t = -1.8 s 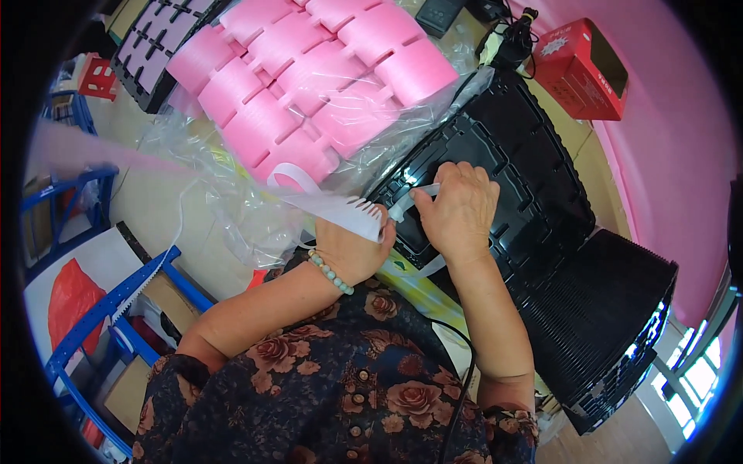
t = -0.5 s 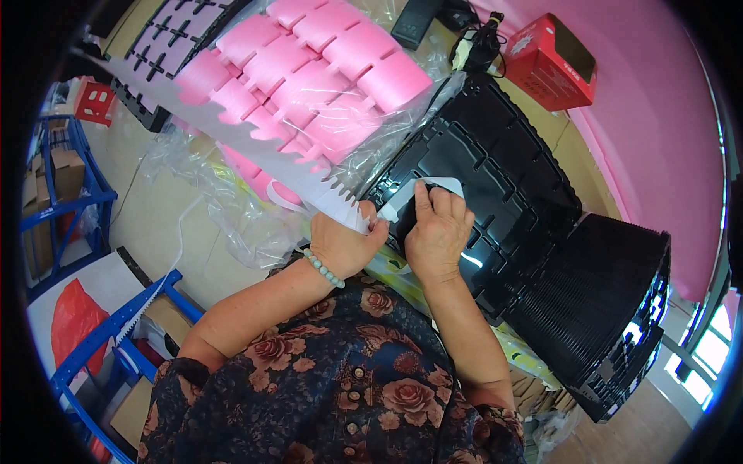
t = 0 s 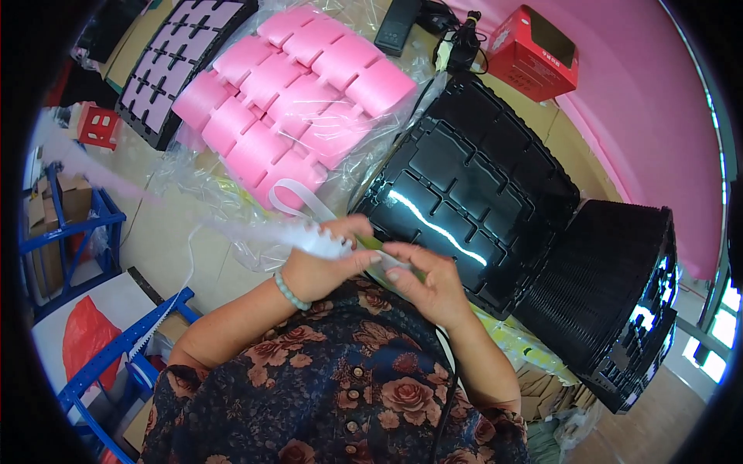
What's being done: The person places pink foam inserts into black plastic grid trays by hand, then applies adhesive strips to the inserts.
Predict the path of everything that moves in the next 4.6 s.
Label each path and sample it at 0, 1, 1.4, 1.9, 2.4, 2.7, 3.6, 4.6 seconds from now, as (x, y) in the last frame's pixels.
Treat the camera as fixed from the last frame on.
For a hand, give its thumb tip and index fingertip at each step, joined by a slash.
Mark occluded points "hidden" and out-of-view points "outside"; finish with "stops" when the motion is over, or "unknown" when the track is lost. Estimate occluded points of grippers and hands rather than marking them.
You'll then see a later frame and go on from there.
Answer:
long white adhesive backing strip: (308, 239) (356, 129) (363, 104) (339, 109) (346, 118) (347, 115) (334, 107) (332, 115)
small white adhesive tab: hidden hidden (426, 158) (461, 129) (467, 114) (470, 113) (568, 34) (463, 113)
left hand: (375, 258)/(368, 241) (381, 133)/(415, 125) (411, 145)/(421, 149) (384, 136)/(389, 141) (395, 145)/(402, 149) (396, 145)/(404, 150) (382, 132)/(391, 136) (379, 139)/(387, 143)
right hand: (392, 270)/(392, 249) (431, 185)/(428, 175) (427, 175)/(432, 164) (474, 136)/(477, 132) (467, 117)/(475, 111) (475, 114)/(479, 110) (565, 44)/(568, 37) (470, 111)/(468, 105)

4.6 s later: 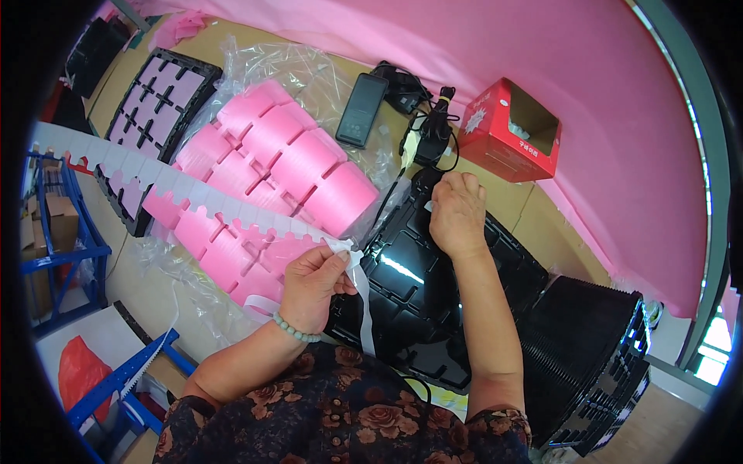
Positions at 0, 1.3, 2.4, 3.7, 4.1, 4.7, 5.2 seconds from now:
long white adhesive backing strip: (296, 227) (331, 249) (325, 203) (346, 230) (356, 242) (363, 223) (325, 250)
left hand: (340, 253)/(349, 254) (364, 301)/(369, 213) (404, 221)/(395, 228) (413, 231)/(414, 220) (410, 233)/(421, 211) (417, 221)/(414, 219) (394, 256)/(387, 251)
right hand: (437, 203)/(435, 195) (422, 294)/(415, 290) (436, 204)/(440, 204) (433, 204)/(442, 201) (433, 202)/(443, 200) (443, 197)/(442, 198) (456, 279)/(458, 277)

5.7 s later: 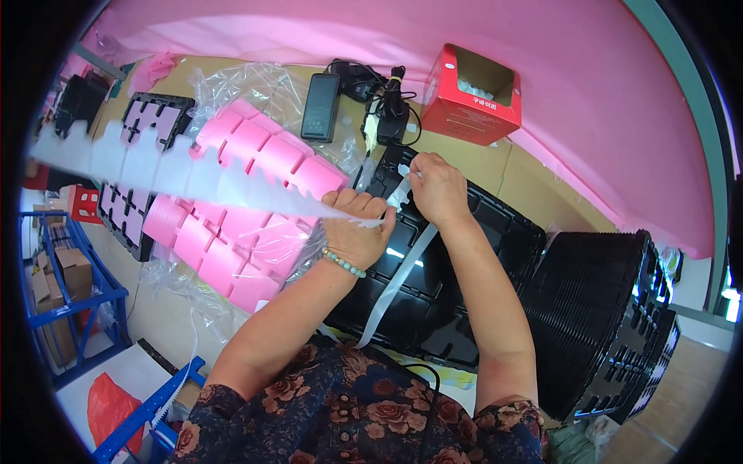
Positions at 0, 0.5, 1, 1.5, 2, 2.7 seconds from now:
long white adhesive backing strip: (308, 206) (314, 207) (316, 217) (316, 206) (305, 267) (305, 294)
left hand: (389, 211)/(381, 213) (388, 205)/(380, 209) (387, 208)/(381, 208) (386, 210)/(379, 211) (367, 243)/(356, 244) (369, 265)/(358, 266)
right hand: (412, 176)/(417, 171) (403, 180)/(412, 168) (408, 180)/(420, 164) (425, 179)/(428, 163) (431, 177)/(429, 174) (410, 169)/(414, 165)

